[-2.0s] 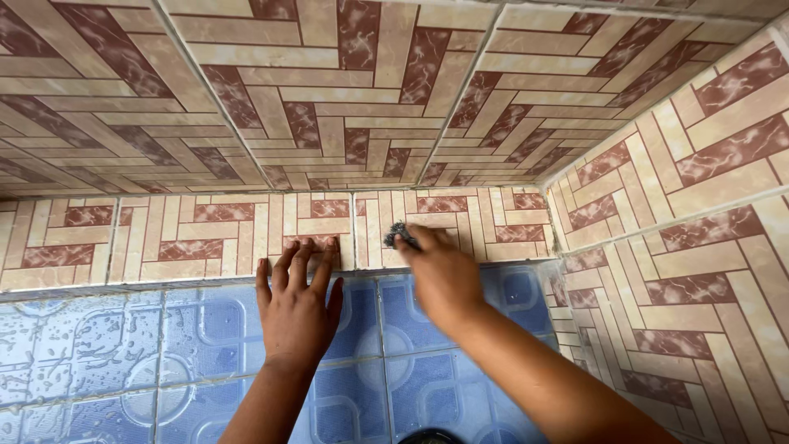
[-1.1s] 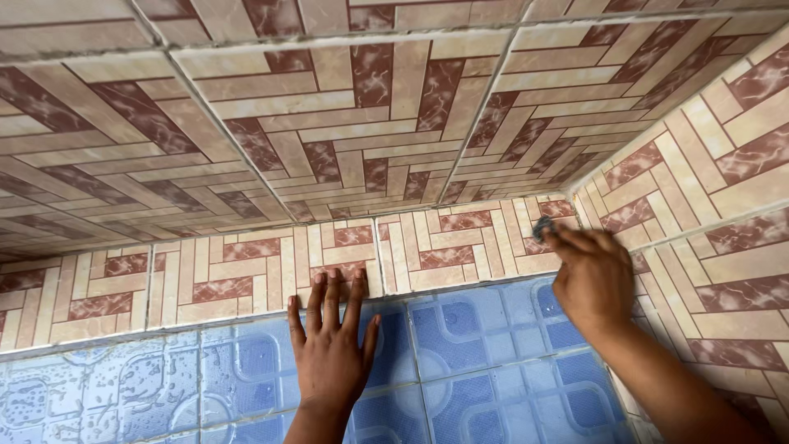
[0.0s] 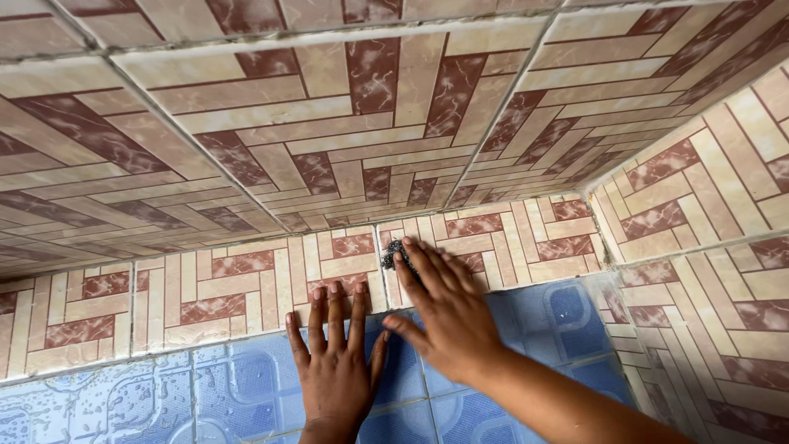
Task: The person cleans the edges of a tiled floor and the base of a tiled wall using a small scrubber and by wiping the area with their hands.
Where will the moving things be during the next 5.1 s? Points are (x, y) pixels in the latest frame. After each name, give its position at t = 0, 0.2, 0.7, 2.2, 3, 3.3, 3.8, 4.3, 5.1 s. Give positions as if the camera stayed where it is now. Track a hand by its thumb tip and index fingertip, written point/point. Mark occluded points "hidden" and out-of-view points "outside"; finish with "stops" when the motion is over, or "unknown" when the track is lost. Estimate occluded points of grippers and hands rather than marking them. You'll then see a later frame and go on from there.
gray steel wool scrubber: (394, 255) (548, 210) (414, 253) (440, 269) (273, 270) (435, 201) (191, 281) (344, 233) (244, 308)
left hand: (387, 332)/(359, 285) (388, 334)/(358, 284) (348, 372)/(345, 311) (186, 412)/(145, 351) (177, 385)/(155, 336) (178, 378)/(151, 335) (184, 394)/(142, 341) (180, 402)/(142, 341) (179, 415)/(134, 347)
right hand: (390, 321)/(404, 255) (521, 253)/(549, 208) (408, 316)/(421, 259) (438, 261)/(432, 227) (273, 274)/(260, 254) (429, 210)/(430, 193) (185, 317)/(179, 275) (340, 254)/(351, 217) (237, 310)/(233, 299)

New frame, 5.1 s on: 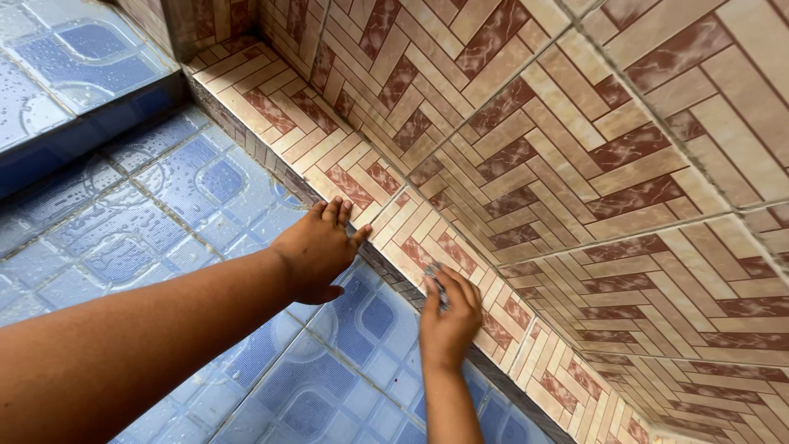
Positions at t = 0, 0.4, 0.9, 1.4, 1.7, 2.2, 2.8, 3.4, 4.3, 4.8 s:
gray steel wool scrubber: (436, 284) (443, 318) (440, 317) (438, 316) (436, 315) (411, 260) (456, 298) (426, 277) hidden hidden
left hand: (335, 293)/(365, 223) (331, 289)/(363, 221) (333, 292)/(365, 225) (338, 286)/(364, 215) (339, 289)/(364, 219) (334, 287)/(363, 216) (333, 286)/(368, 216) (335, 289)/(368, 221) (330, 286)/(367, 218) (335, 273)/(366, 219)
right hand: (432, 280)/(437, 272) (450, 321)/(442, 300) (440, 317)/(429, 297) (443, 307)/(431, 293) (447, 319)/(430, 300) (401, 253)/(399, 247) (444, 287)/(438, 284) (421, 272)/(411, 265) (398, 289)/(430, 258) (407, 277)/(441, 255)

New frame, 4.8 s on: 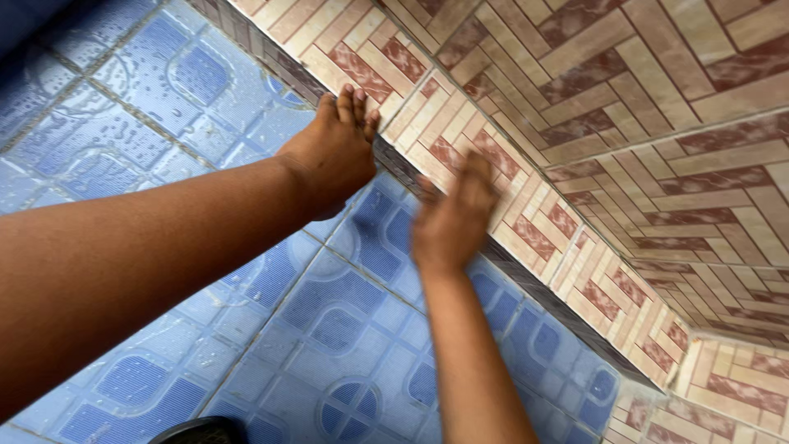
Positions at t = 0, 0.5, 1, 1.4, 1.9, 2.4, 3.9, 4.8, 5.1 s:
gray steel wool scrubber: hidden (544, 217) (470, 109) (418, 73) (373, 71) (270, 16) outside (624, 305) (608, 326)
left hand: (340, 180)/(372, 110) (334, 185)/(361, 107) (362, 161)/(367, 115) (350, 160)/(354, 103) (344, 159)/(350, 104) (239, 69)/outside (187, 39)/outside (351, 214)/(405, 134) (409, 282)/(485, 239)
right hand: (427, 180)/(466, 152) (526, 226)/(567, 198) (473, 131)/(478, 104) (424, 97)/(424, 69) (402, 110)/(370, 79) (300, 65)/(266, 25) (221, 7)/outside (582, 311)/(620, 295) (520, 275)/(551, 258)

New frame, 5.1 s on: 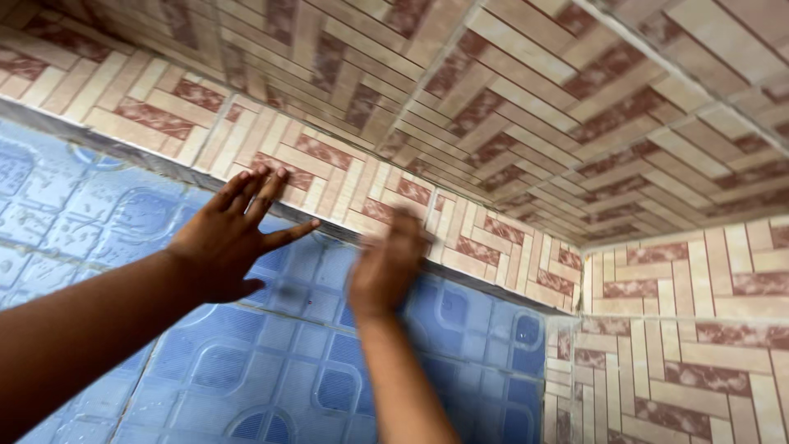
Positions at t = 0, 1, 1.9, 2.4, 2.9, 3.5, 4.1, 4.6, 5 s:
gray steel wool scrubber: (482, 245) (490, 307) (498, 310) (508, 316) (509, 321) (510, 313) (487, 307) (495, 312) (469, 302)
left hand: (266, 284)/(317, 217) (297, 290)/(341, 221) (289, 291)/(328, 220) (292, 293)/(335, 220) (294, 295)/(335, 219) (293, 295)/(333, 219) (293, 295)/(329, 219) (283, 293)/(321, 218) (281, 290)/(316, 215)
right hand: (374, 234)/(392, 209) (514, 300)/(543, 312) (535, 310)/(543, 308) (542, 319)/(549, 317) (547, 318)/(554, 316) (545, 311)/(554, 314) (515, 299)/(528, 304) (526, 302)/(538, 305) (503, 292)/(516, 296)

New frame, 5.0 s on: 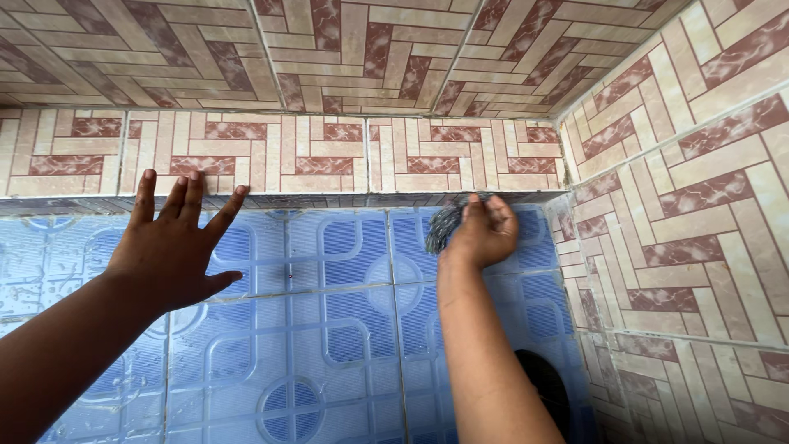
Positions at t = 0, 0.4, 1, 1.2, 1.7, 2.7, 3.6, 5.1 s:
gray steel wool scrubber: (449, 223) (455, 219) (455, 215) (370, 226) (443, 214) (485, 205) (337, 202) (321, 179)
left hand: (239, 275)/(242, 193) (235, 276)/(233, 194) (229, 274)/(225, 193) (229, 276)/(223, 194) (214, 281)/(211, 198) (152, 309)/(119, 247) (127, 323)/(73, 254) (121, 326)/(67, 259)
right hand: (479, 200)/(493, 199) (472, 195)/(489, 195) (468, 203)/(479, 201) (391, 204)/(404, 205) (447, 205)/(459, 203) (494, 211)/(489, 195) (360, 206)/(338, 205) (310, 207)/(308, 206)

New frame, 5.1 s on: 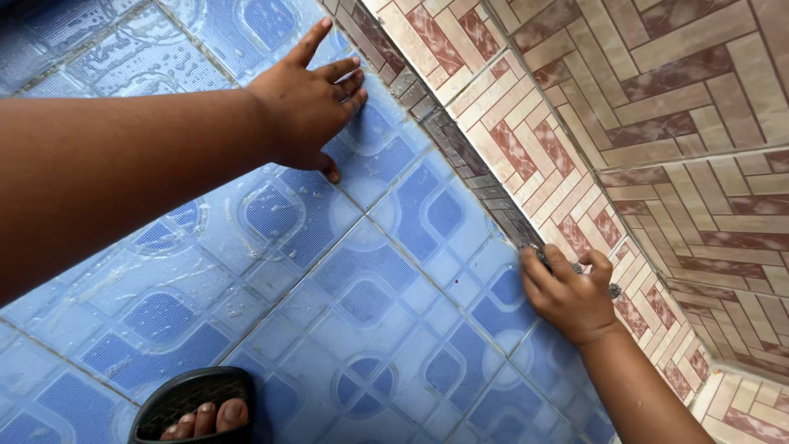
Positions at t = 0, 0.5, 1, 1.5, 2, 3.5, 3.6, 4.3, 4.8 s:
gray steel wool scrubber: (577, 270) (577, 262) (589, 278) (613, 287) (627, 322) (560, 229) (585, 262) (633, 315) (613, 287)
right hand: (537, 269)/(533, 264) (537, 268)/(529, 257) (552, 286)/(539, 269) (576, 303)/(560, 279) (589, 335)/(567, 308) (491, 231)/(494, 228) (512, 257)/(511, 251) (563, 303)/(554, 291) (553, 281)/(548, 276)

